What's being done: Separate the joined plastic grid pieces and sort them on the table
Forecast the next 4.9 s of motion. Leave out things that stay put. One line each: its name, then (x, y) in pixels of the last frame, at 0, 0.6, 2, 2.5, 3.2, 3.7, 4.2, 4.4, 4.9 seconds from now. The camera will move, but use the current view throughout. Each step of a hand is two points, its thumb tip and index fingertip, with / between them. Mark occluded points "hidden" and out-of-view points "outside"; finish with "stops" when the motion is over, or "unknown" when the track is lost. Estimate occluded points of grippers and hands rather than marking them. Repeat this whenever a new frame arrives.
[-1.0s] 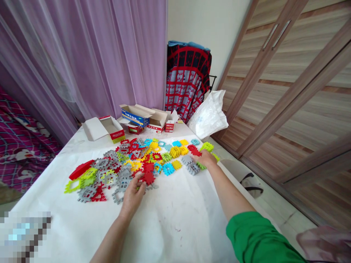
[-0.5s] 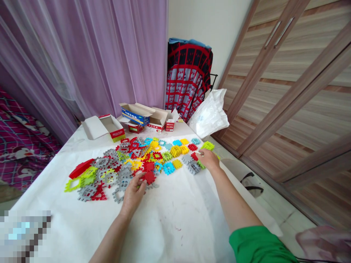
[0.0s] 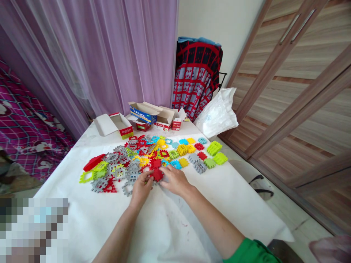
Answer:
red plastic grid piece: (157, 175) (160, 180) (200, 147) (201, 148) (201, 155) stops
right hand: (162, 182)/(159, 171) (161, 181)/(161, 173) (206, 156)/(197, 148) (207, 153)/(197, 149) (200, 153)/(202, 151) (201, 155)/(201, 152) (198, 155)/(199, 151) (197, 155)/(199, 151) (200, 157)/(202, 150)

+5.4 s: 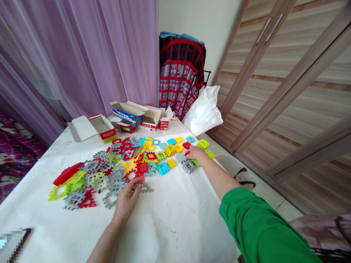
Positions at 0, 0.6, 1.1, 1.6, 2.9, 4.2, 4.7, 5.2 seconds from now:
red plastic grid piece: (143, 168) (143, 168) (143, 168) (143, 168) (139, 176) (157, 173) (189, 153) (189, 153)
left hand: (141, 184)/(141, 181) (141, 185)/(141, 181) (141, 185)/(141, 181) (137, 185)/(140, 183) (134, 187)/(137, 182) (141, 188)/(140, 186) stops
right hand: (187, 158)/(189, 150) (185, 157)/(187, 150) (188, 155)/(188, 149) (163, 165)/(159, 165) (142, 172)/(140, 171) (162, 176)/(155, 165) (192, 156)/(189, 151) (190, 156)/(189, 151)

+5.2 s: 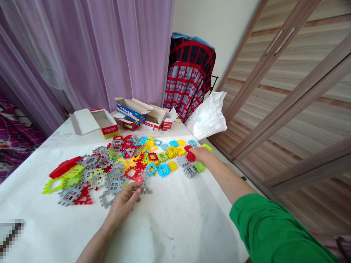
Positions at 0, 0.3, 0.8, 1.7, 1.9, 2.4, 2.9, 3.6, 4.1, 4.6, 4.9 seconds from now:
left hand: (143, 189)/(141, 186) (143, 190)/(142, 186) (140, 188)/(140, 186) (139, 191)/(140, 193) (140, 189)/(140, 194) (136, 195)/(140, 189) (136, 190)/(136, 193) (133, 188)/(132, 189) (133, 187)/(132, 189) (136, 191)/(134, 191) (137, 192)/(136, 192)
right hand: (192, 160)/(191, 154) (193, 158)/(189, 153) (156, 175)/(151, 173) (150, 185)/(144, 184) (150, 183)/(145, 183) (150, 184)/(145, 184) (150, 184)/(145, 183) (150, 184)/(145, 184) (150, 184)/(145, 183) (152, 184)/(147, 180) (152, 182)/(148, 177)

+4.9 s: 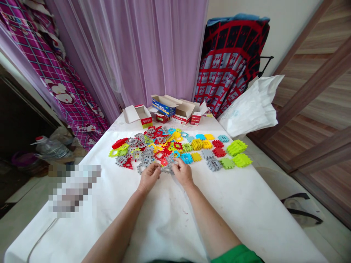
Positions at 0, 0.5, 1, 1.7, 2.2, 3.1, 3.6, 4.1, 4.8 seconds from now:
left hand: (162, 168)/(161, 169) (162, 168)/(161, 169) (161, 168)/(161, 169) (158, 163)/(158, 166) (151, 160)/(152, 161) stops

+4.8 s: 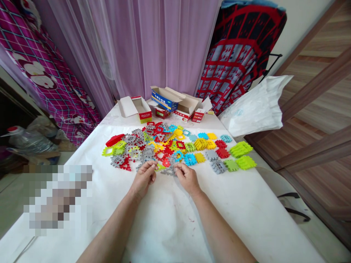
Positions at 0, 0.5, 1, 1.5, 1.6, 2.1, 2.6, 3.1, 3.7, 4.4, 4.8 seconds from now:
lime green grid piece: (119, 146) (119, 146) (119, 146) (119, 146) (119, 146) (119, 146) (119, 146) (114, 147) (159, 156) (176, 165) (178, 170)
left hand: (157, 165)/(157, 164) (157, 165)/(157, 165) (158, 165)/(158, 165) (157, 164)/(156, 165) (156, 164)/(156, 165) (144, 160)/(145, 160) (118, 149)/(116, 145) (119, 147)/(118, 147) (157, 160)/(152, 162) (172, 166)/(168, 162) (177, 173)/(172, 169)
right hand: (177, 170)/(173, 168) (178, 169)/(174, 167) (178, 169)/(174, 167) (179, 168)/(175, 166) (179, 168)/(176, 165) (179, 168)/(176, 166) (178, 169)/(174, 167) (178, 169)/(173, 168) (177, 168)/(174, 166) (181, 165)/(176, 164) (181, 164)/(178, 161)

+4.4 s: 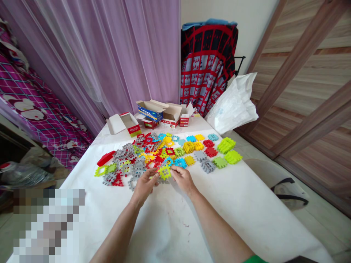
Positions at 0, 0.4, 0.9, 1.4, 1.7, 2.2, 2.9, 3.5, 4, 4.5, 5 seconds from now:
lime green grid piece: (165, 172) (167, 176) (165, 171) (165, 173) (167, 173) (206, 150) (227, 141) (226, 143) stops
gray plastic grid piece: (110, 177) (110, 177) (110, 177) (110, 177) (110, 177) (110, 177) (110, 177) (110, 177) (110, 177) (114, 176) (118, 175)
left hand: (161, 174)/(158, 171) (167, 180)/(163, 177) (164, 175)/(160, 177) (166, 175)/(162, 179) (166, 175)/(163, 180) (163, 176)/(163, 180) (163, 177)/(163, 180) (164, 178)/(163, 180) (141, 175)/(142, 176) (127, 175)/(128, 166) (120, 167)/(121, 171)
right hand: (170, 171)/(167, 171) (171, 171)/(168, 168) (169, 178)/(167, 166) (165, 182)/(166, 165) (165, 182)/(167, 166) (204, 158)/(206, 146) (230, 146)/(228, 136) (220, 145)/(217, 136) (177, 173)/(174, 173) stops

